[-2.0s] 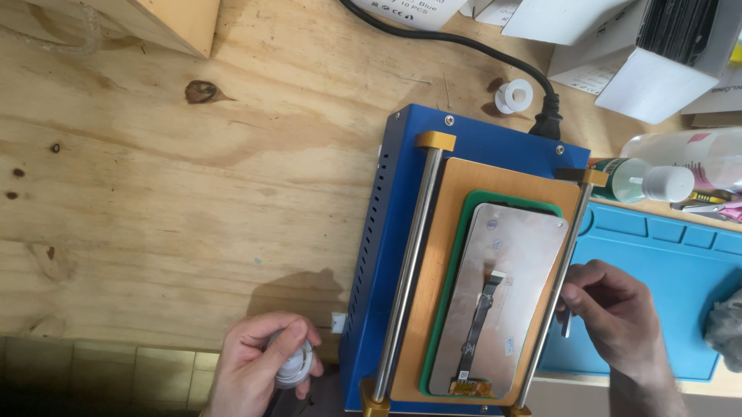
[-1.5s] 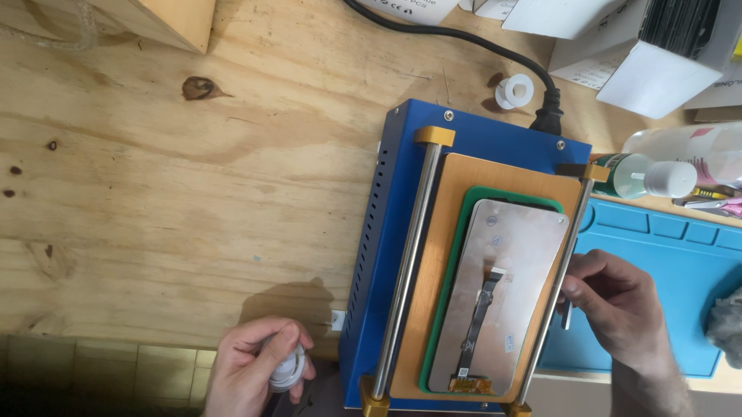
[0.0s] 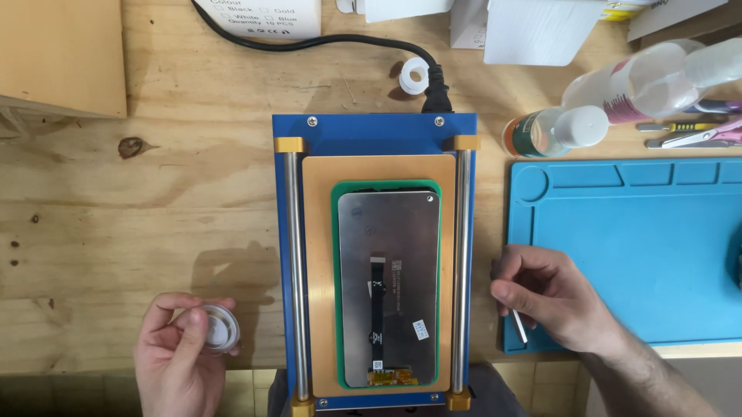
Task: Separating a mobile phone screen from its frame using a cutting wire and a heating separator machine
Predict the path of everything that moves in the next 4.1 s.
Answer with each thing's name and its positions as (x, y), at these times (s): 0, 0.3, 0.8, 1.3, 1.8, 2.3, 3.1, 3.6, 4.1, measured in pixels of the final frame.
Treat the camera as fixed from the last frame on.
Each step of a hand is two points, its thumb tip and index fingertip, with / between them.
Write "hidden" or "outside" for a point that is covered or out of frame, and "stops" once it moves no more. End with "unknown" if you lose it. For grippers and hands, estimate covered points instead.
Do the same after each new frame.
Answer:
small white spool of cutting wire: (216, 328) (225, 326) (238, 319) (245, 325) (252, 314) (246, 331) (249, 360) (246, 371) (240, 383)
thin metal rod handle: (518, 324) (521, 334) (521, 348) (524, 354) (531, 362) (542, 347) (536, 323) (525, 314) (515, 304)
left hand: (198, 315)/(197, 308) (209, 308)/(205, 304) (223, 298)/(223, 293) (239, 300)/(246, 290) (266, 308)/(267, 295) (248, 303)/(263, 313) (257, 330)/(278, 342) (252, 340)/(269, 355) (243, 350)/(262, 363)
right hand: (495, 287)/(509, 301) (498, 297)/(514, 310) (501, 310)/(515, 324) (506, 321)/(519, 335) (516, 329)/(525, 344) (533, 317)/(540, 326) (530, 290)/(535, 302) (516, 283)/(519, 291) (504, 274)/(507, 278)

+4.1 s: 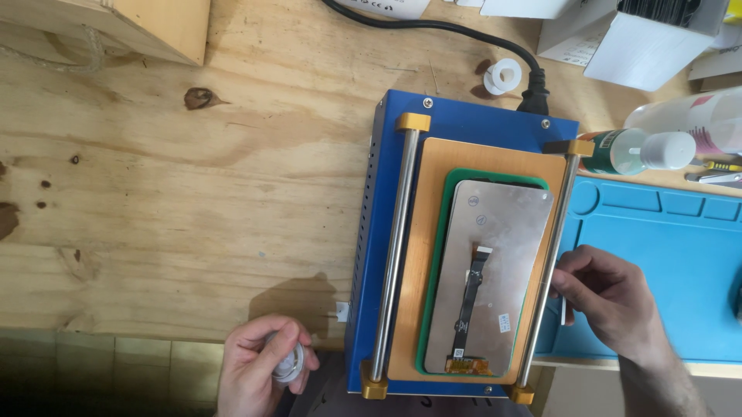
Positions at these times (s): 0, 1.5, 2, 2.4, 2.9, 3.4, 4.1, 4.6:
small white spool of cutting wire: (286, 360) (243, 343) (259, 319) (271, 319) (303, 318) (311, 327) (314, 350) (310, 363)
thin metal rod handle: (563, 309) (561, 330) (561, 348) (557, 358) (562, 364) (564, 372) (586, 357) (586, 338)
left hand: (293, 326)/(307, 342) (227, 315)/(258, 322) (262, 315)/(262, 295) (267, 302)/(266, 290) (301, 296)/(308, 289) (326, 312)/(333, 303) (330, 318)/(343, 334) (323, 329)/(337, 348)
right hand: (557, 279)/(556, 284) (545, 296)/(553, 310) (543, 313)/(552, 327) (542, 322)/(548, 338) (553, 332)/(556, 345) (560, 338)/(562, 354) (585, 322)/(585, 340) (584, 303)/(585, 319)

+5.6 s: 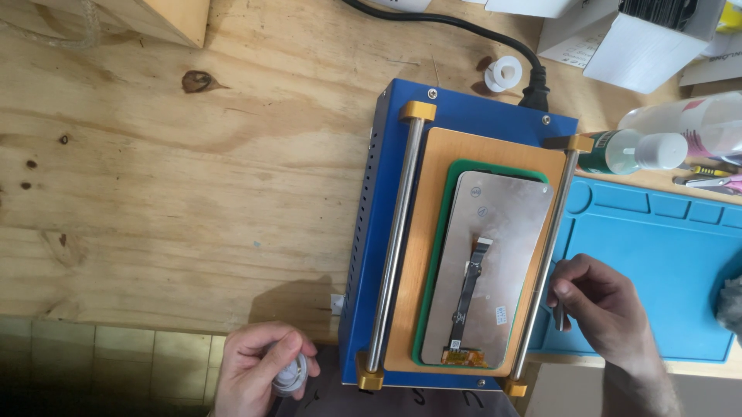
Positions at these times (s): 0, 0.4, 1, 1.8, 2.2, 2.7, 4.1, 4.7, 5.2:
small white spool of cutting wire: (289, 372) (281, 375) (268, 382) (234, 328) (232, 301) (250, 291) (304, 319) (306, 325) (308, 341)
thin metal rod handle: (560, 315) (558, 313) (555, 308) (551, 331) (553, 336) (552, 351) (547, 377) (545, 380) (559, 357)
left hand: (297, 333)/(313, 353) (287, 341)/(302, 356) (275, 349)/(291, 367) (204, 309)/(237, 300) (223, 288)/(219, 276) (237, 275)/(237, 267) (305, 295)/(316, 295) (318, 306)/(325, 310) (321, 311)/(327, 324)
right hand: (560, 285)/(557, 296) (556, 284)/(553, 292) (552, 283)/(549, 288) (543, 304)/(549, 315) (544, 308)/(549, 319) (543, 322)/(545, 335) (542, 345)/(544, 360) (545, 352)/(548, 363) (557, 330)/(558, 340)

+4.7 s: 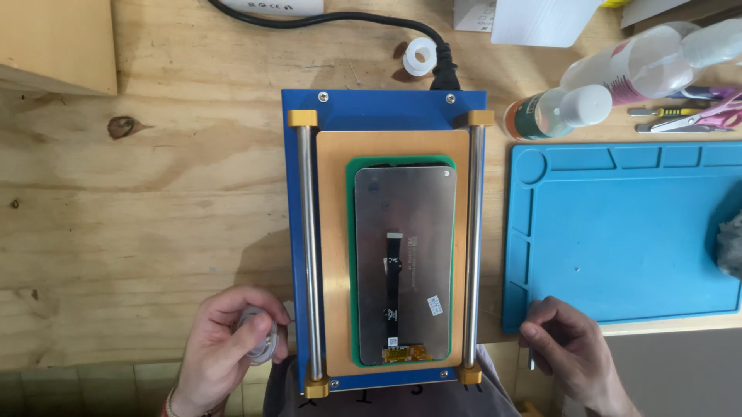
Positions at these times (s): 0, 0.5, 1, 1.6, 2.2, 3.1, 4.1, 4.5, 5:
small white spool of cutting wire: (259, 336) (264, 351) (267, 369) (257, 379) (248, 386) (230, 390) (204, 337) (218, 335) (228, 348)
thin metal rod handle: (531, 354) (544, 328) (544, 315) (532, 306) (518, 304) (506, 321) (511, 344) (512, 350) (519, 360)
left hand: (267, 316)/(281, 318) (272, 320)/(283, 331) (276, 336)/(287, 355) (267, 344)/(284, 360) (252, 352)/(271, 366) (232, 360)/(250, 375) (204, 332)/(214, 313) (220, 319)/(218, 311) (226, 318)/(244, 314)
right hand: (528, 325)/(533, 336) (539, 301)/(542, 311) (538, 287)/(541, 296) (521, 280)/(524, 287) (504, 282)/(509, 286) (491, 292)/(507, 306) (498, 314)/(508, 325) (498, 320)/(509, 333) (507, 330)/(515, 340)

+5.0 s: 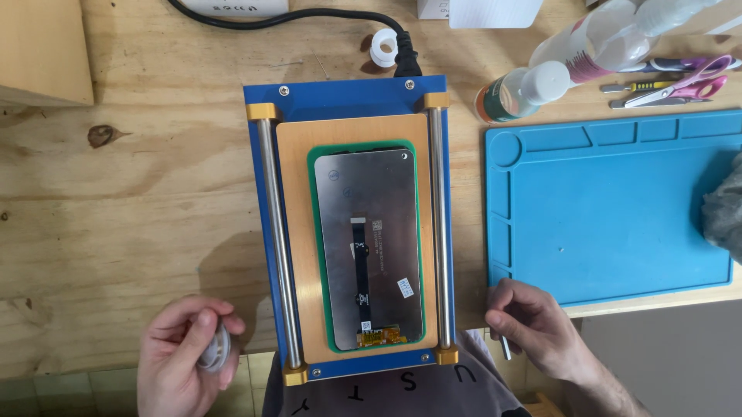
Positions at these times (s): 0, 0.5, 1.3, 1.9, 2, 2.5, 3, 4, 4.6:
small white spool of cutting wire: (213, 346) (243, 334) (256, 357) (260, 372) (258, 375) (254, 383) (248, 389) (245, 390) (240, 384)
thin metal rod handle: (504, 344) (514, 350) (511, 347) (509, 327) (509, 325) (504, 313) (490, 305) (476, 299) (472, 309)
left hand: (211, 317)/(228, 312) (239, 328)/(238, 305) (257, 330)/(273, 326) (267, 338)/(283, 338) (263, 343)/(281, 343) (258, 352)/(276, 351) (253, 358)/(270, 358) (245, 363)/(260, 360) (237, 358)/(252, 355)
right hand: (491, 315)/(501, 326) (501, 321)/(508, 334) (498, 318)/(507, 331) (501, 294)/(508, 307) (499, 292)/(508, 305) (497, 281)/(504, 291) (479, 274)/(485, 283) (467, 273)/(477, 279) (461, 282)/(470, 290)

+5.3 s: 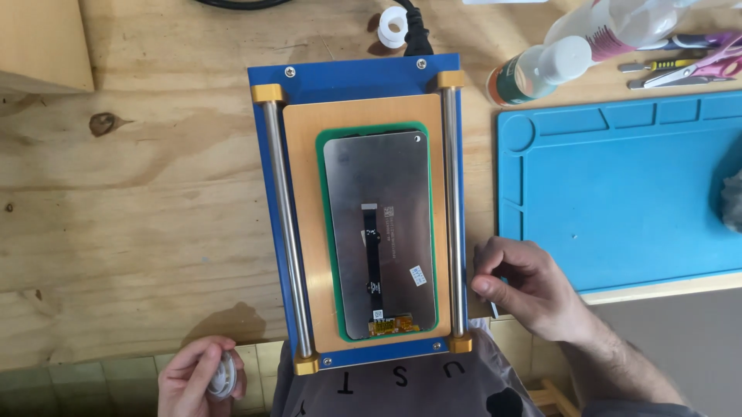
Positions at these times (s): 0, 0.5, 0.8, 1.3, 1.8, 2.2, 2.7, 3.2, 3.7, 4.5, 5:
small white spool of cutting wire: (221, 375) (223, 366) (225, 358) (233, 348) (241, 327) (247, 315) (248, 337) (258, 367) (253, 375) (239, 386) (232, 387)
thin metal rod handle: (493, 306) (498, 310) (500, 316) (504, 328) (510, 340) (513, 341) (524, 334) (543, 294) (533, 297) (507, 298) (499, 297)
left hand: (215, 350)/(231, 348) (216, 339)/(233, 335) (220, 331)/(234, 328) (223, 323)/(238, 319) (232, 321)/(249, 302) (269, 316)/(270, 301) (247, 314)/(265, 324) (261, 335)/(283, 349) (259, 345)/(280, 362) (244, 354)/(264, 372) (239, 358)/(257, 377)
right hand: (474, 282)/(491, 291) (481, 286)/(494, 297) (485, 290)/(497, 300) (489, 300)/(502, 311) (497, 308)/(509, 322) (501, 312)/(513, 326) (514, 309)/(522, 321) (547, 259)/(551, 272) (533, 267)/(538, 277) (506, 268)/(513, 278) (496, 275)/(493, 275)

